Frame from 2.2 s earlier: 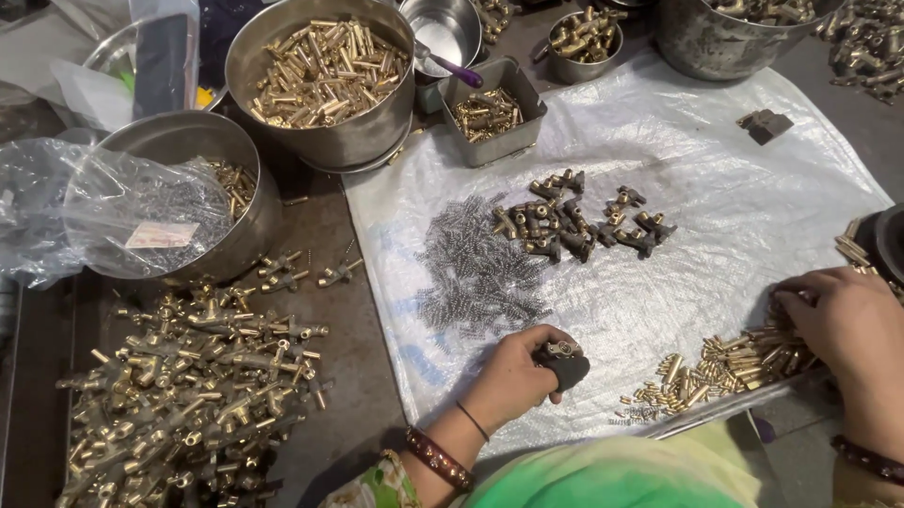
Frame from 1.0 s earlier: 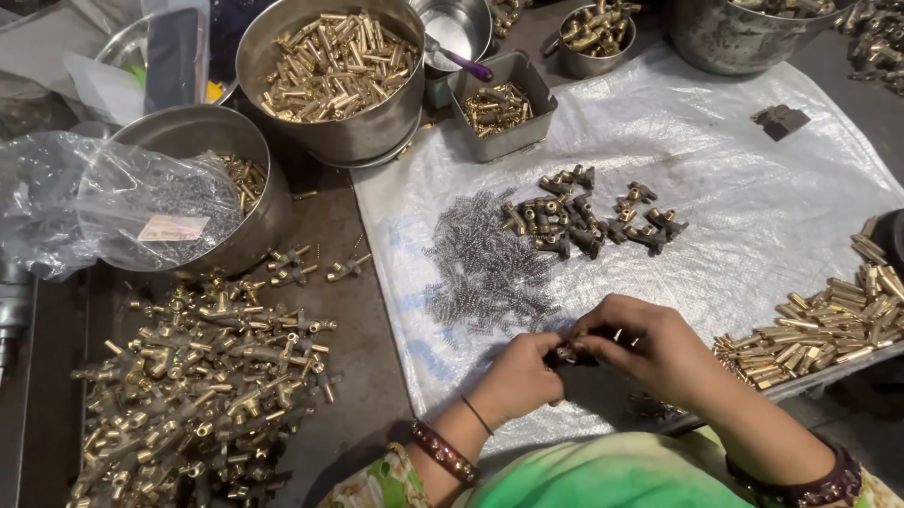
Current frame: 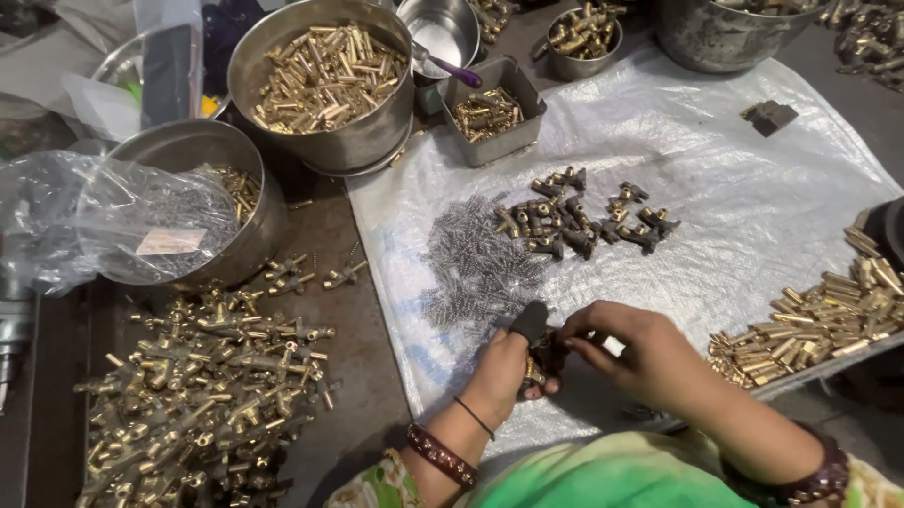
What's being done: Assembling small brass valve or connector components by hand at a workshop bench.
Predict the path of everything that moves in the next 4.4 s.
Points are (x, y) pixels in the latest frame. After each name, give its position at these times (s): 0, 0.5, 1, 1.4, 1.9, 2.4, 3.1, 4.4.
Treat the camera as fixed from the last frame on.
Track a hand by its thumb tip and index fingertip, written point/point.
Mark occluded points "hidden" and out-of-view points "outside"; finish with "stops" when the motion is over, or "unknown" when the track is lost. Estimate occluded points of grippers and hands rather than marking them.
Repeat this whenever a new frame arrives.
brass valve body: (535, 367) (536, 368) (539, 368) (536, 370) (546, 373) (542, 381) (543, 381) (543, 389)
brass valve body: (640, 238) (640, 238) (640, 238) (640, 238) (645, 236) (562, 308) (549, 332) (556, 343)
left hand: (533, 309)/(556, 343) (534, 310)/(557, 343) (544, 318)/(557, 340) (535, 315)/(547, 335) (559, 336)/(565, 364) (569, 355)/(567, 321) (575, 356)/(571, 325) (569, 351)/(579, 349)
right hand: (578, 352)/(568, 334) (579, 348)/(577, 329) (571, 351)/(566, 332) (563, 356)/(560, 334) (633, 256)/(631, 238) (608, 290)/(607, 273) (624, 275)/(610, 258) (619, 328)/(606, 313)

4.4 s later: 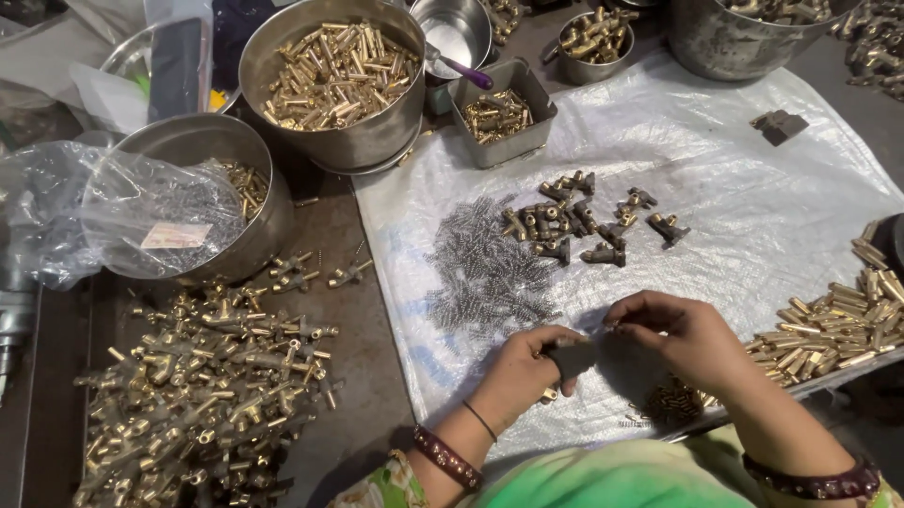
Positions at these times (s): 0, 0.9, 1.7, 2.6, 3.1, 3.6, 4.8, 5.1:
left hand: (575, 355)/(584, 353) (569, 352)/(574, 338) (573, 356)/(589, 343) (572, 378)/(583, 360) (570, 383)/(584, 359) (573, 386)/(584, 368) (555, 324)/(572, 357) (547, 337)/(560, 347)
right hand: (625, 333)/(612, 318) (606, 330)/(601, 313) (699, 292)/(712, 266) (606, 334)/(593, 320) (605, 343)/(591, 324) (597, 345)/(581, 310) (599, 365)/(593, 346) (580, 370)/(576, 345)

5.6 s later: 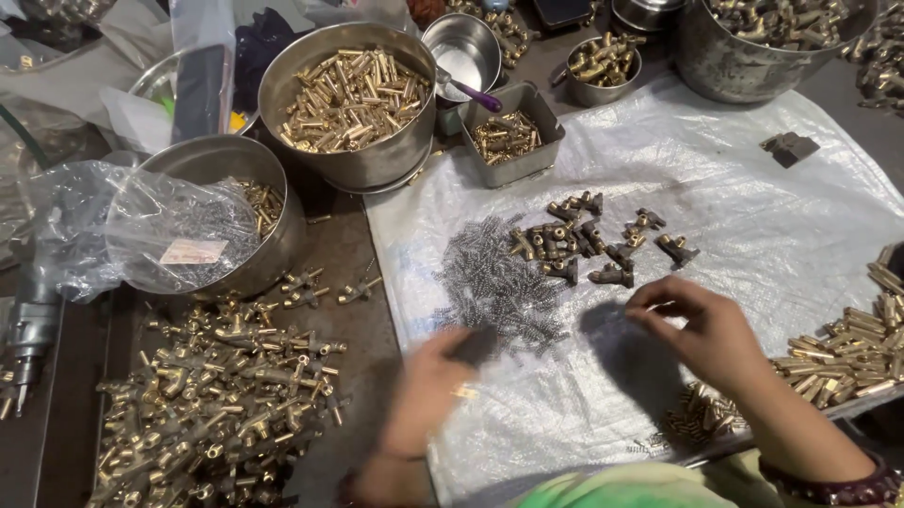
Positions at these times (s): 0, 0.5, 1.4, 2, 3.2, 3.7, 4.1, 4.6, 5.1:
brass valve body: (612, 275) (616, 271) (564, 368) (526, 325) (560, 387) (482, 347) (550, 375) (563, 381) (561, 381)
pile of dark brass valve bodies: (578, 238) (578, 238) (629, 250) (604, 277) (585, 262) stops
pile of small steel springs: (499, 282) (499, 282) (499, 282) (505, 264) (509, 280) stops
left hand: (464, 371)/(467, 339) (417, 350)/(398, 284) (572, 396)/(590, 370) (543, 320)/(528, 293) (559, 392)/(567, 325) (531, 344)/(522, 312) (582, 392)/(592, 366) (576, 402)/(590, 382) (577, 402)/(587, 380)
right hand: (632, 330)/(630, 318) (627, 289)/(622, 264) (606, 263)/(612, 229) (686, 222)/(656, 212) (634, 348)/(634, 316) (610, 357)/(603, 335) (623, 357)/(609, 341) (620, 369)/(615, 354) (603, 383)/(593, 368)

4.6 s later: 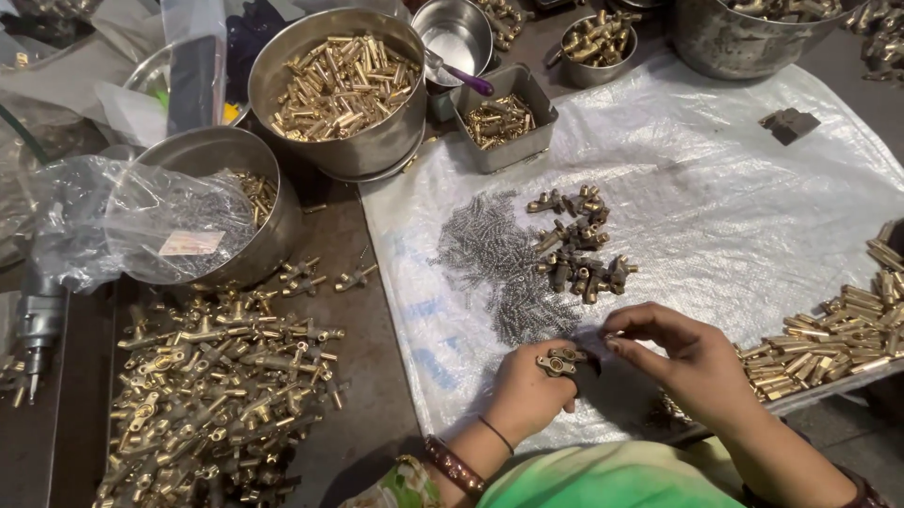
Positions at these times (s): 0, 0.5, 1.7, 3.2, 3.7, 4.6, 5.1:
brass valve body: (557, 363) (555, 363) (570, 359) (587, 343) (590, 348) (579, 366) (560, 354)
left hand: (570, 383)/(585, 363) (571, 383)/(582, 361) (586, 379)/(586, 358) (594, 365)/(614, 351) (591, 373)/(607, 353) (590, 333)/(601, 366) (561, 308)/(586, 354)
right hand: (614, 350)/(610, 335) (596, 364)/(586, 350) (676, 330)/(663, 297) (791, 312)/(809, 296) (622, 329)/(611, 316) (705, 356)/(701, 335) (693, 381)/(689, 363)

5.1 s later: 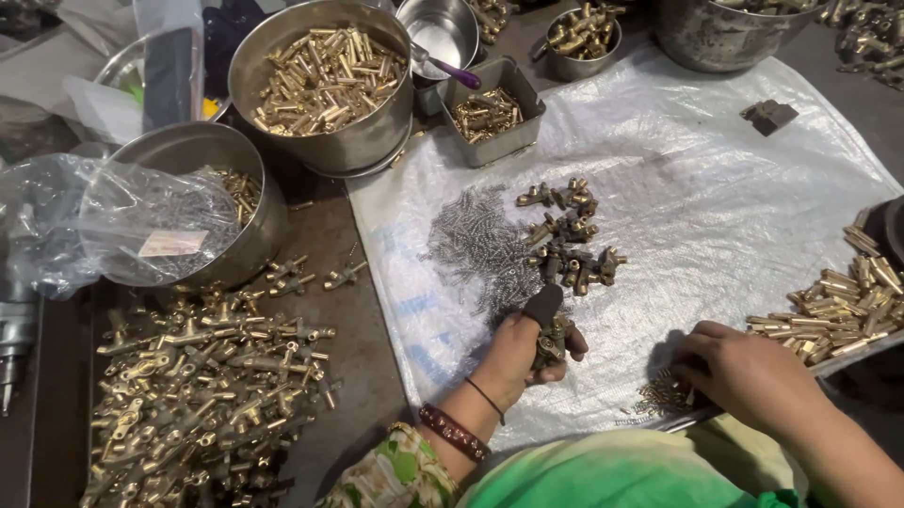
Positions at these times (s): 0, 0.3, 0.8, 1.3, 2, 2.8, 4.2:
brass valve body: (551, 346) (559, 352) (572, 361) (565, 354) (547, 367) (530, 358) (521, 356)
left hand: (550, 300)/(576, 346) (556, 304)/(578, 346) (569, 325)/(583, 350) (558, 313)/(582, 350) (521, 301)/(567, 353) (499, 301)/(535, 334) (513, 325)/(524, 317)
right hand: (681, 369)/(676, 352) (623, 349)/(616, 331) (597, 367)/(594, 347) (676, 307)/(685, 273) (750, 329)/(754, 308) (561, 342)/(547, 328) (637, 342)/(638, 324)

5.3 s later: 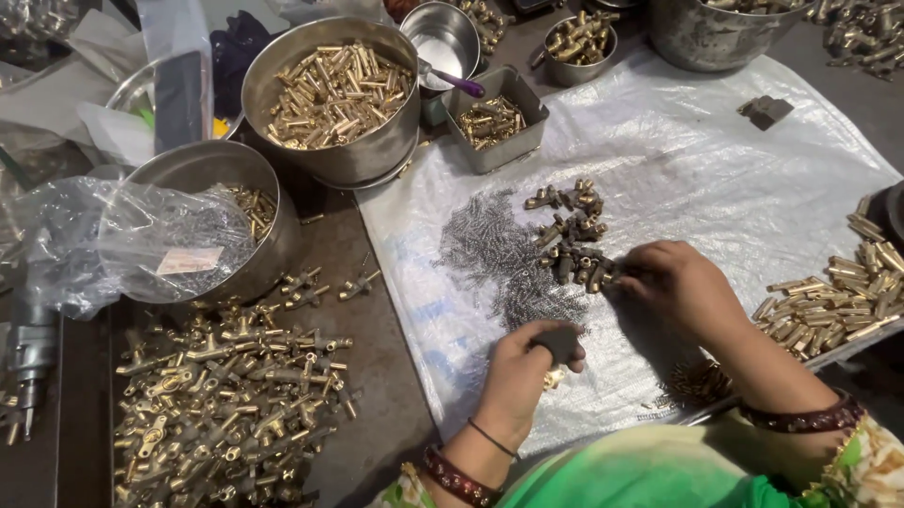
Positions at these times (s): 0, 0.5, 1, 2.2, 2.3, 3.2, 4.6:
brass valve body: (552, 375) (552, 378) (553, 362) (561, 372) (564, 375) (552, 396) (550, 391)
brass valve body: (619, 275) (549, 319) (572, 338) (580, 354) (582, 360) (566, 364) (558, 365)
left hand: (558, 337)/(576, 341) (561, 340)/(573, 332) (583, 363)/(585, 339) (587, 378)/(595, 358) (587, 383)/(597, 362) (569, 333)/(588, 369) (546, 331)/(564, 347)
right hand: (627, 284)/(622, 261) (625, 347)/(590, 326) (594, 342)/(591, 325) (608, 343)/(593, 335) (608, 339)/(596, 334) (721, 330)/(723, 315) (590, 370)/(579, 347)

